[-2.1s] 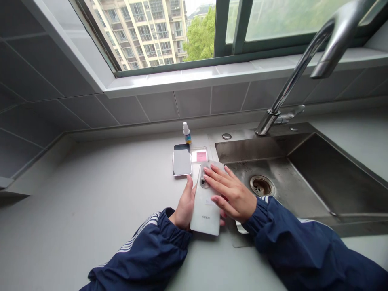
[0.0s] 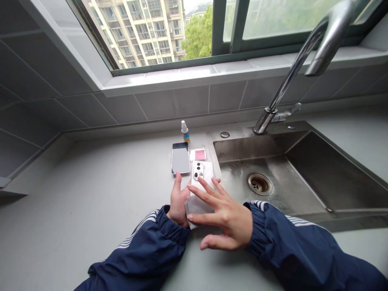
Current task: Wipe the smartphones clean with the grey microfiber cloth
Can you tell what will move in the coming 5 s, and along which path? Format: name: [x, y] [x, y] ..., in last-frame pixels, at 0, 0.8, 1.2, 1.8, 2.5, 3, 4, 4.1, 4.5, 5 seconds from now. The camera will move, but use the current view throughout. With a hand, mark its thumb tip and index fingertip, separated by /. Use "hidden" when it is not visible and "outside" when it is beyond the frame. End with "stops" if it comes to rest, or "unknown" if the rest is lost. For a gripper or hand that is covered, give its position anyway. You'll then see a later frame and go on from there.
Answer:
white OPPO smartphone: [202, 191] [203, 191] [202, 190] [198, 188] [193, 185] [197, 186] [206, 196] [207, 197] [204, 194] [208, 200]
grey microfiber cloth: [199, 207] [205, 189] [201, 201] [207, 180] [198, 199] [204, 177] [210, 169] [208, 172] [204, 181] [209, 171]
left hand: [181, 172]/[213, 174] [184, 172]/[208, 169] [184, 172]/[209, 171] [181, 171]/[203, 166] [172, 171]/[197, 165] [179, 171]/[201, 165] unknown
right hand: [201, 248]/[188, 218] [200, 219]/[193, 191] [197, 236]/[188, 202] [205, 207]/[200, 184] [201, 233]/[189, 215] [205, 207]/[199, 183] [209, 199]/[204, 172] [207, 203]/[200, 178] [204, 210]/[195, 187] [211, 198]/[201, 177]

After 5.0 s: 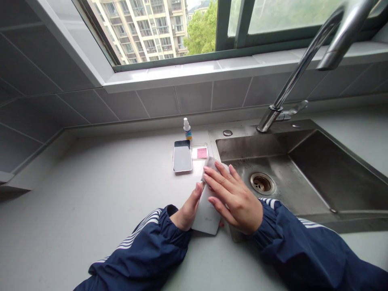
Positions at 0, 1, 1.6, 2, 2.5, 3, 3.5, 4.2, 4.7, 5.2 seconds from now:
white OPPO smartphone: [210, 198] [201, 188] [205, 194] [209, 198] [204, 192] [205, 193] [201, 187] [202, 185] [205, 184] [203, 176]
grey microfiber cloth: [212, 169] [205, 195] [204, 188] [211, 168] [203, 199] [213, 171] [206, 183] [202, 182] [202, 180] [216, 189]
left hand: [201, 180]/[214, 172] [182, 169]/[210, 168] [189, 171]/[214, 169] [194, 172]/[215, 169] [185, 169]/[214, 171] [186, 169]/[211, 167] [182, 169]/[207, 165] [191, 174]/[209, 168] [193, 172]/[209, 167] [196, 171]/[195, 159]
right hand: [213, 197]/[204, 175] [206, 225]/[195, 205] [205, 219]/[195, 193] [210, 198]/[204, 172] [203, 236]/[192, 207] [215, 193]/[206, 175] [207, 216]/[198, 191] [206, 211]/[197, 188] [202, 223]/[198, 186] [219, 199]/[209, 183]

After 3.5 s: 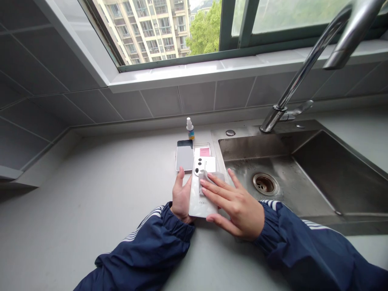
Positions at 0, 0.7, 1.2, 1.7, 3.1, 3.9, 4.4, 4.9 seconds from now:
white OPPO smartphone: [204, 187] [206, 185] [208, 183] [206, 176] hidden [203, 154] stops
grey microfiber cloth: [210, 183] [205, 182] [206, 179] [219, 188] hidden [220, 191] [220, 191] [217, 179]
left hand: [185, 168]/[211, 165] [194, 174]/[213, 168] [197, 171]/[212, 166] [199, 171]/[198, 158] [179, 161]/[177, 152] [179, 156]/[167, 150] [187, 160]/[170, 145] [176, 160]/[177, 151]
right hand: [210, 215]/[201, 190] [209, 210]/[200, 187] [206, 222]/[201, 186] [223, 198]/[213, 182] unknown

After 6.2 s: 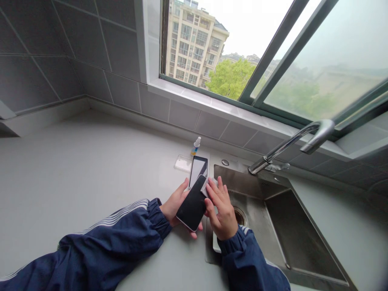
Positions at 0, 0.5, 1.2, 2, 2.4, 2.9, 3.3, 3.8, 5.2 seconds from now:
grey microfiber cloth: [208, 188] [190, 213] [200, 200] [207, 191] [199, 207] [196, 208] [191, 221] [195, 214] [201, 195]
right hand: [209, 201]/[206, 184] [179, 270]/[179, 217] [197, 231]/[195, 199] [206, 214]/[203, 190] [200, 243]/[190, 215] [199, 230]/[194, 207] [193, 258]/[187, 226] [199, 241]/[193, 211] [201, 218]/[197, 196]

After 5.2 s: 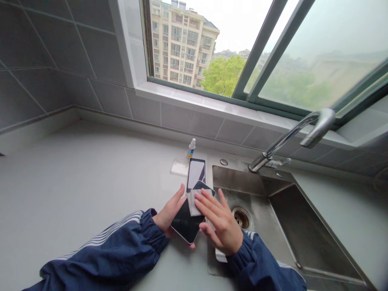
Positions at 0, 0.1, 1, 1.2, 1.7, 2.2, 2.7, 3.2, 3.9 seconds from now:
pink-edged smartphone: [193, 213] [193, 214] [195, 220] [196, 216] [195, 222] [196, 218] [195, 223] [193, 210] [194, 214]
grey microfiber cloth: [199, 202] [205, 193] [203, 198] [188, 221] [205, 194] [197, 207] [189, 216] [180, 227] [207, 195]
left hand: [187, 185]/[210, 198] [187, 185]/[210, 199] [188, 188]/[213, 202] [184, 186]/[208, 200] [188, 188]/[213, 204] [188, 188]/[211, 202] [189, 190]/[214, 206] [181, 184]/[204, 191] [183, 185]/[208, 192]
right hand: [201, 227]/[195, 204] [207, 212]/[202, 192] [200, 221]/[199, 196] [185, 258]/[181, 221] [205, 215]/[205, 193] [197, 230]/[194, 206] unknown

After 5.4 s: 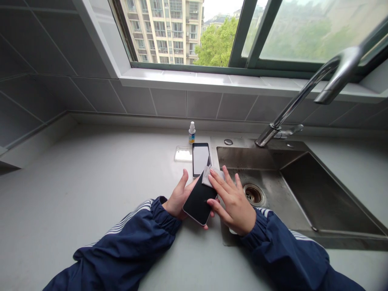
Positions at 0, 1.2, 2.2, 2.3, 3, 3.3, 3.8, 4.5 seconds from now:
grey microfiber cloth: [211, 177] [207, 185] [207, 199] [208, 194] [213, 173] [215, 174] [218, 176] [220, 173]
left hand: [187, 170]/[214, 173] [183, 168]/[209, 171] [182, 167]/[210, 171] [183, 167]/[211, 172] [196, 176]/[216, 187] [204, 183]/[216, 179] [211, 196]/[216, 177] [203, 183]/[216, 178]
right hand: [210, 199]/[208, 176] [211, 205]/[205, 185] [216, 208]/[205, 200] [217, 205]/[206, 196] [216, 193]/[215, 170] [216, 196]/[216, 170] [223, 196]/[221, 171] [227, 183]/[223, 168]

